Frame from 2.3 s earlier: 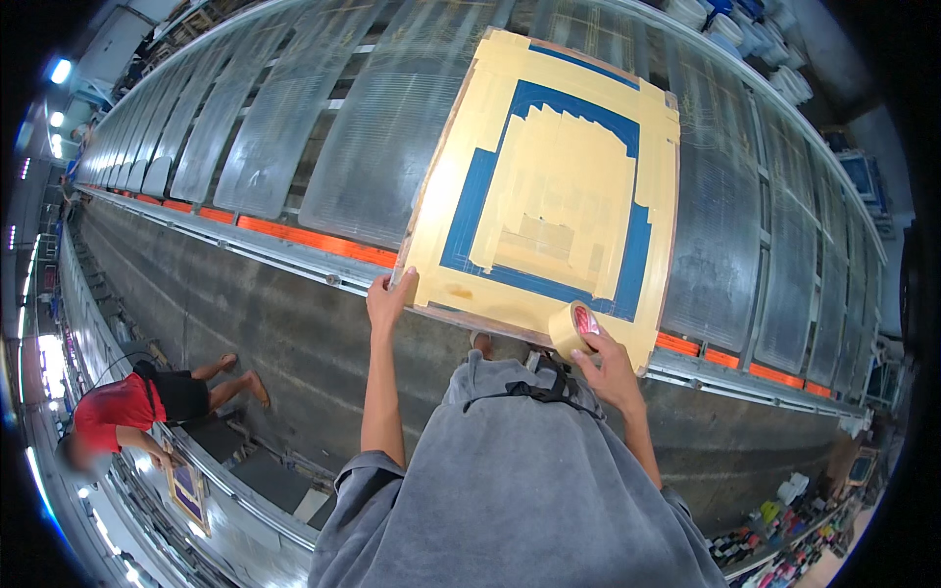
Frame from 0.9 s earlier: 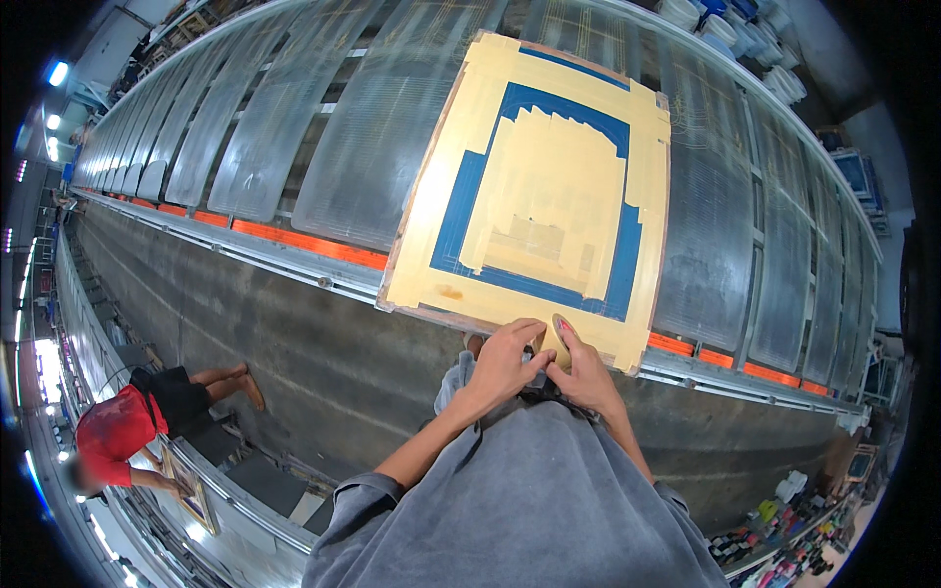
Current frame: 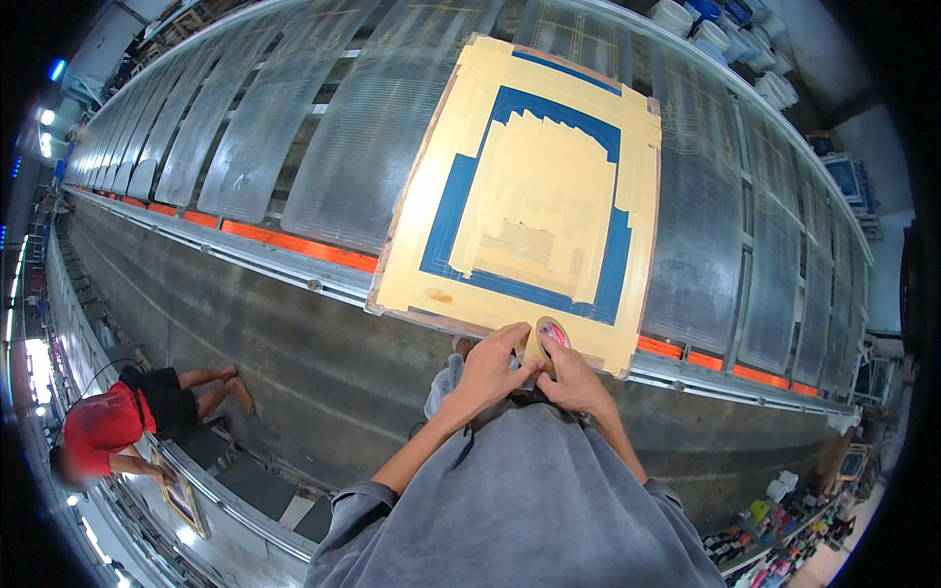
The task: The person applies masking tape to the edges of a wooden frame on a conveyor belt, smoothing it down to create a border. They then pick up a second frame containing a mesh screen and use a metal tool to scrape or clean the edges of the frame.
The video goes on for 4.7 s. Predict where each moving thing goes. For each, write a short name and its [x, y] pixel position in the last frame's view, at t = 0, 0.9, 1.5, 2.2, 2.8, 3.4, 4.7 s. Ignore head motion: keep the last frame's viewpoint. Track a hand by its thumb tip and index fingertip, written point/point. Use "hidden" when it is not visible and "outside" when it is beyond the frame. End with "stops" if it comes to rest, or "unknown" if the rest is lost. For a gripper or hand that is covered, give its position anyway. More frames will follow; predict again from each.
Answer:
left hand: [540, 364]/[526, 326] [540, 353]/[531, 333] [539, 353]/[529, 328] [540, 356]/[526, 326] [538, 348]/[524, 320] [545, 354]/[541, 335] [558, 375]/[559, 347]
right hand: [542, 372]/[538, 337] [540, 358]/[546, 330] [538, 363]/[544, 336] [541, 366]/[544, 339] [541, 361]/[548, 329] [564, 332]/[557, 320] [586, 323]/[543, 328]

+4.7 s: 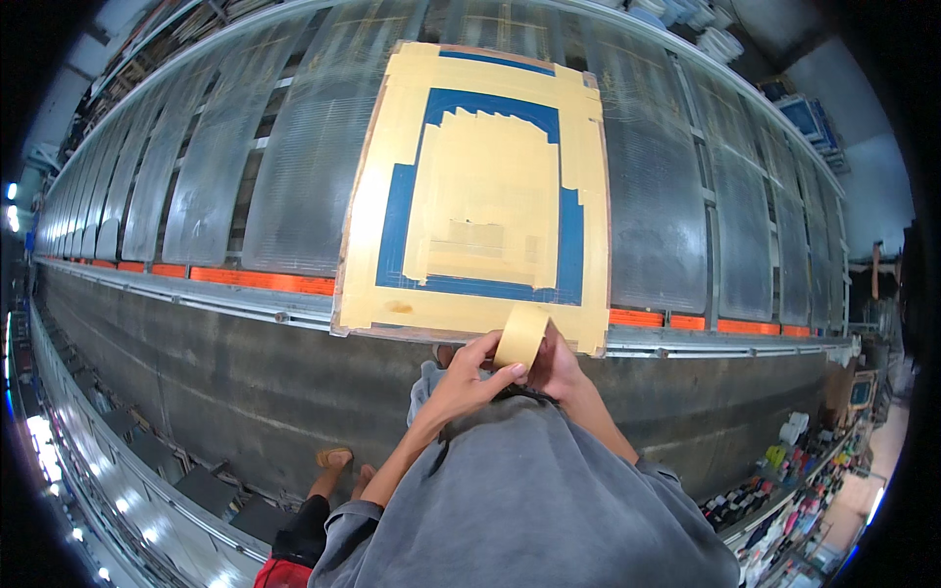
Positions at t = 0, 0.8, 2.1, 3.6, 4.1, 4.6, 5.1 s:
roll of yellow masking tape: [523, 340] [506, 363] [516, 360] [493, 366] [513, 370] [531, 388] [532, 379]
left hand: [524, 366]/[522, 338] [518, 359]/[514, 340] [513, 366]/[518, 347] [497, 373]/[498, 345] [517, 368]/[510, 356] [541, 375]/[534, 386] [539, 362]/[531, 380]
right hand: [548, 309]/[505, 321] [515, 331]/[504, 332] [521, 333]/[511, 318] [498, 340]/[506, 312] [521, 348]/[524, 341] [567, 187]/[568, 184] [552, 174]/[554, 173]

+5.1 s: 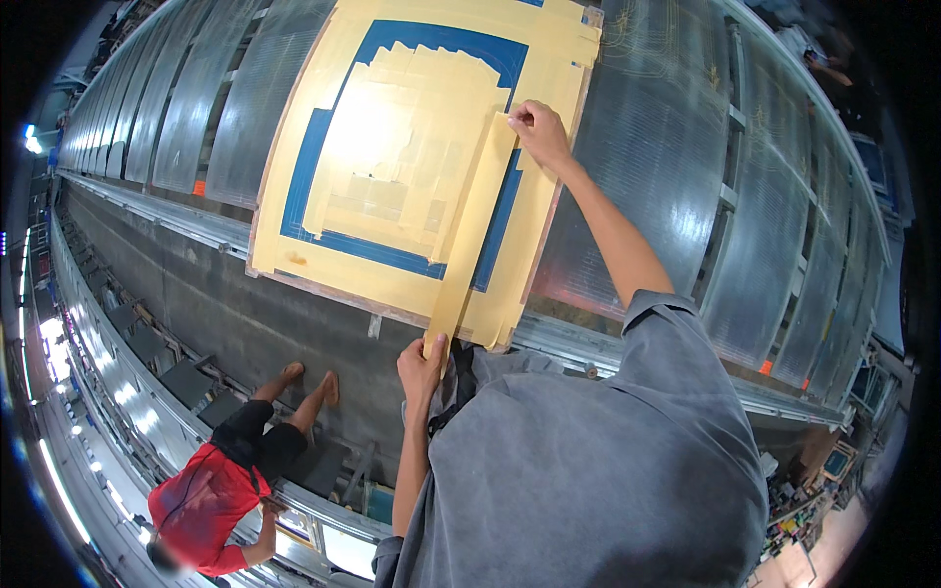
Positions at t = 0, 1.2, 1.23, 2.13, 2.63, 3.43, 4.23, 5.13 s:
right hand: [511, 121]/[516, 119] [508, 116]/[514, 115] [508, 116]/[513, 115] [509, 116]/[513, 115] [510, 116]/[514, 115] [510, 116]/[514, 115] [509, 119]/[516, 115] [490, 300]/[458, 248]

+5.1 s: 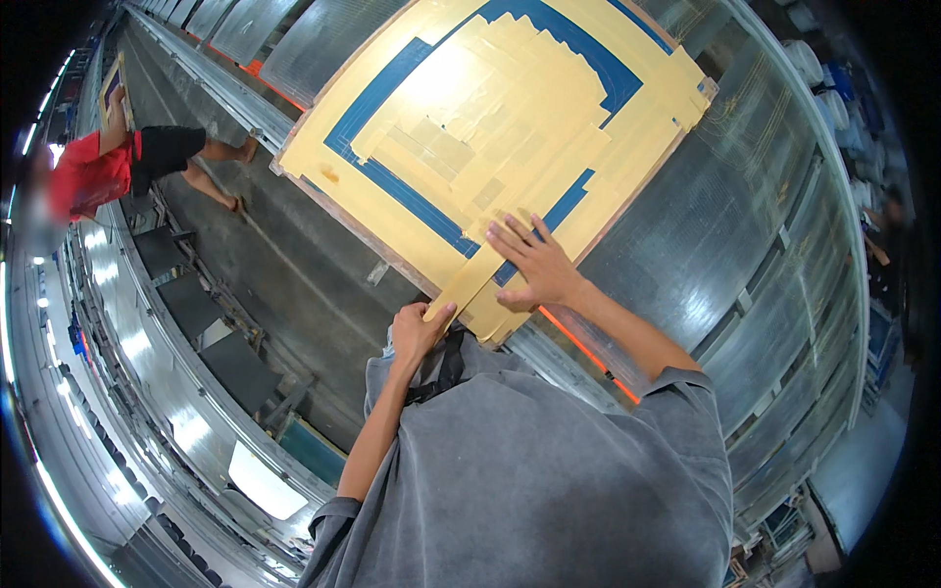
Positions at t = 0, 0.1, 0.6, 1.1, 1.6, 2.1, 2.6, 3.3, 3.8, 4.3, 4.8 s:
roll of yellow masking tape: [435, 316] [436, 316] [437, 318] [460, 299] [555, 350] [490, 345] [460, 333] [415, 313] [333, 284] [314, 303] [296, 294]
left hand: [452, 304]/[437, 322] [453, 304]/[438, 323] [458, 307]/[443, 319] [502, 312]/[481, 316] [562, 386]/[559, 371] [522, 382]/[501, 368] [485, 350]/[472, 334] [420, 313]/[418, 278] [346, 310]/[352, 285] [315, 325]/[322, 299] [304, 288]/[314, 286]
right hand: [501, 292]/[494, 230] [497, 297]/[486, 238] [497, 296]/[482, 242] [493, 298]/[484, 241] [492, 299]/[485, 239] [490, 295]/[495, 231] [527, 273]/[516, 255] [471, 236]/[476, 223] [389, 221]/[399, 209] [345, 254]/[365, 231] [373, 198]/[382, 197]

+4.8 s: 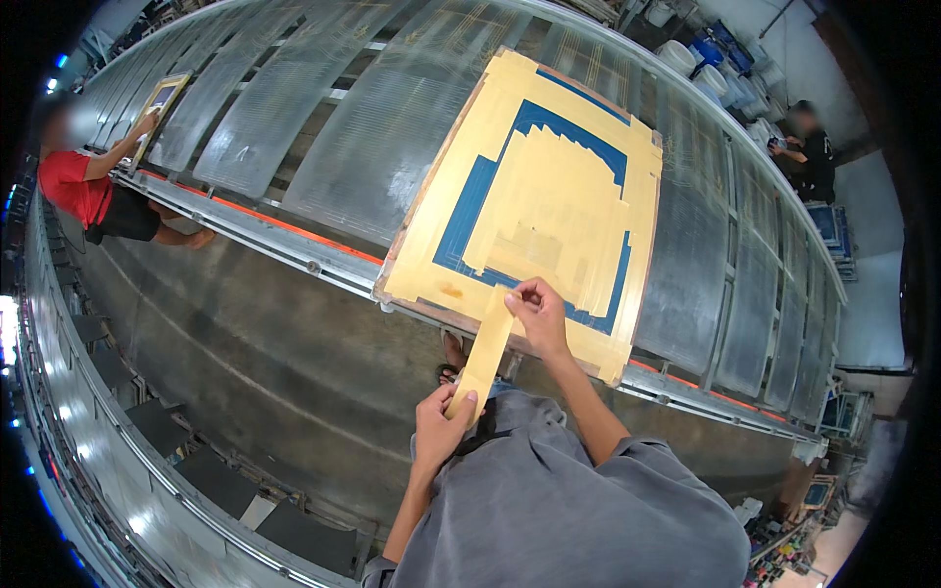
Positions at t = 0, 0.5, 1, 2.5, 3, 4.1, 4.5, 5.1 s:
roll of yellow masking tape: [459, 407] [437, 355] [435, 351] [437, 352] [438, 351] [437, 349] [437, 350] [430, 346]
left hand: [473, 396]/[473, 394] [448, 351]/[444, 360] [445, 345]/[441, 355] [443, 338]/[443, 350] [443, 336]/[441, 349] [442, 335]/[442, 349] [441, 335]/[440, 348] [437, 332]/[434, 342]
right hand: [509, 297]/[515, 295] [513, 178]/[517, 179] [515, 172]/[519, 174] [522, 168]/[526, 167] stops

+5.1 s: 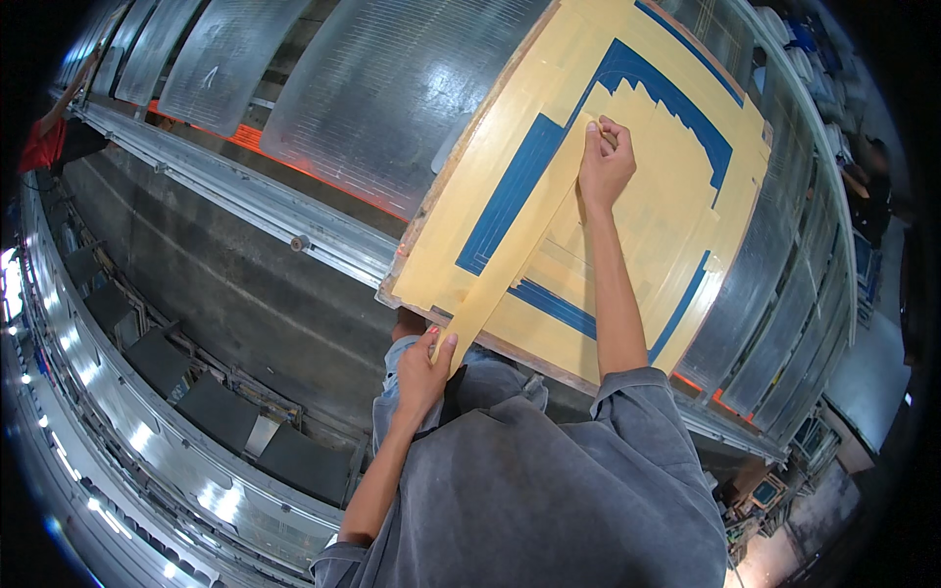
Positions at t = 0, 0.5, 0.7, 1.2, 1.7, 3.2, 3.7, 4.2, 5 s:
roll of yellow masking tape: [443, 348] [452, 352] [452, 353] [450, 354] [452, 352] [443, 344] [443, 345] [443, 347] [460, 343]
left hand: [453, 337]/[447, 339] [461, 340]/[455, 345] [460, 340]/[454, 344] [459, 341]/[456, 346] [460, 336]/[457, 344] [453, 327]/[449, 337] [454, 327]/[450, 335] [454, 332]/[447, 342] [473, 331]/[464, 337]
right hand: [594, 126]/[600, 128] [598, 128]/[603, 130] [598, 128]/[603, 130] [597, 127]/[602, 130] [585, 115]/[592, 114] [555, 146]/[572, 101] [529, 204]/[541, 135] [503, 288]/[498, 205] [498, 323]/[478, 242]

